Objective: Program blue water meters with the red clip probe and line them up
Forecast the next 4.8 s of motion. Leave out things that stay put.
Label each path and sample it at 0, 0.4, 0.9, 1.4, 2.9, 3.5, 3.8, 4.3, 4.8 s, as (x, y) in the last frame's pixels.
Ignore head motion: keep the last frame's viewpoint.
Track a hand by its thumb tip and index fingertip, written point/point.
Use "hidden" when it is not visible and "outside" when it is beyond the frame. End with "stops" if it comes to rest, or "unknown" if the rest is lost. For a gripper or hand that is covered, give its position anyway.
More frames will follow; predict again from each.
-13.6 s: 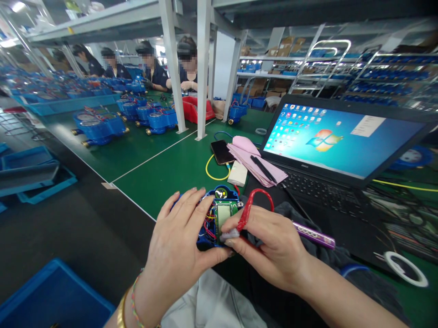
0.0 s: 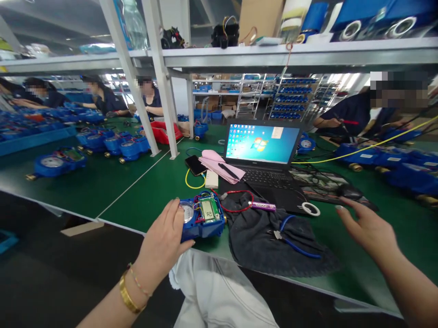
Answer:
left hand: (188, 240)/(184, 211) (201, 228)/(196, 208) (193, 219)/(198, 224) (193, 225)/(199, 228) (191, 210)/(191, 212) (189, 196)/(190, 201) (191, 191)/(192, 197) (185, 199)/(187, 197) (180, 200)/(185, 204)
right hand: (337, 208)/(337, 201) (229, 222)/(226, 195) (217, 227)/(216, 197) (220, 235)/(221, 203) (218, 228)/(217, 198) (211, 212)/(209, 183) (216, 210)/(214, 185) (215, 214)/(215, 185) (214, 223)/(211, 191)

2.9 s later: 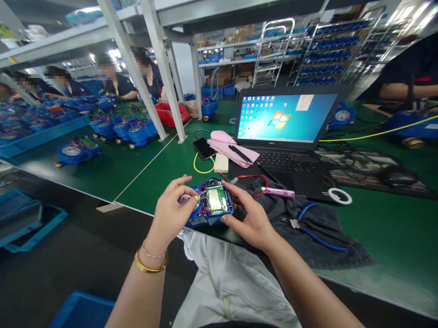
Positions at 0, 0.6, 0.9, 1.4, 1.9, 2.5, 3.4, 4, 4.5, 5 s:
blue water meter with open circuit board: (207, 204) (202, 206) (202, 208) (202, 206) (204, 204) (197, 204) (202, 207) (204, 202) (205, 202) (202, 205)
blue-handled cutting pliers: (308, 225) (308, 225) (308, 225) (308, 225) (308, 225) (307, 222) (256, 241) (202, 230) (201, 227) (233, 247)
left hand: (195, 198)/(196, 199) (192, 183)/(193, 188) (194, 178)/(196, 184) (188, 186)/(190, 184) (183, 187)/(189, 191) (187, 183)/(186, 181) (188, 185)/(189, 183) (188, 185)/(190, 185) (189, 186)/(190, 186) (185, 187)/(185, 186)
right hand: (224, 216)/(224, 185) (215, 202)/(214, 168) (222, 199)/(220, 170) (220, 203)/(221, 170) (220, 211)/(218, 177) (317, 235)/(315, 232) (273, 229)/(276, 257) (206, 211)/(207, 231) (203, 211)/(206, 227) (235, 260)/(234, 265)

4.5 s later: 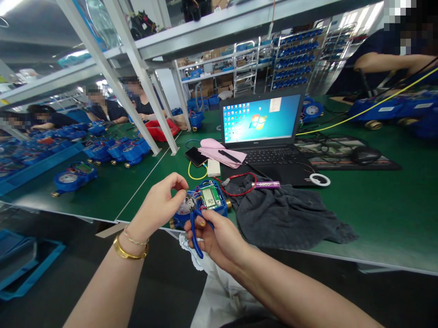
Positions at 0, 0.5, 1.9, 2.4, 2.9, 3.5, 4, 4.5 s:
red clip probe with cable: (230, 179) (230, 179) (249, 185) (242, 173) (229, 195) (230, 201) stops
blue-handled cutting pliers: (198, 224) (226, 234) hidden (270, 192) stops
left hand: (184, 191)/(185, 191) (181, 193)/(181, 193) (238, 203)/(243, 217) (220, 209)/(202, 192) (224, 218)/(203, 190) (221, 215)/(204, 190) stops
right hand: (199, 211)/(203, 224) (230, 247)/(231, 252) (239, 196)/(249, 188) (225, 187)/(223, 182) (210, 204)/(208, 202) stops

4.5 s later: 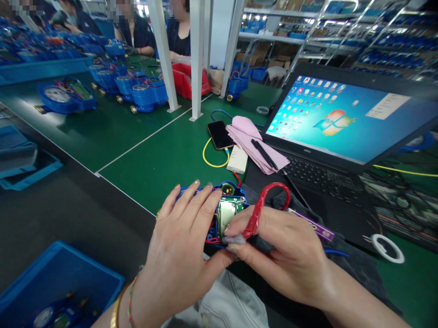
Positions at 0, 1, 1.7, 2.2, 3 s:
red clip probe with cable: (250, 227) (250, 228) (244, 231) (241, 229) (240, 228)
left hand: (231, 243)/(222, 195) (235, 243)/(223, 194) (230, 241)/(222, 195) (222, 238)/(221, 196) (224, 239)/(221, 196)

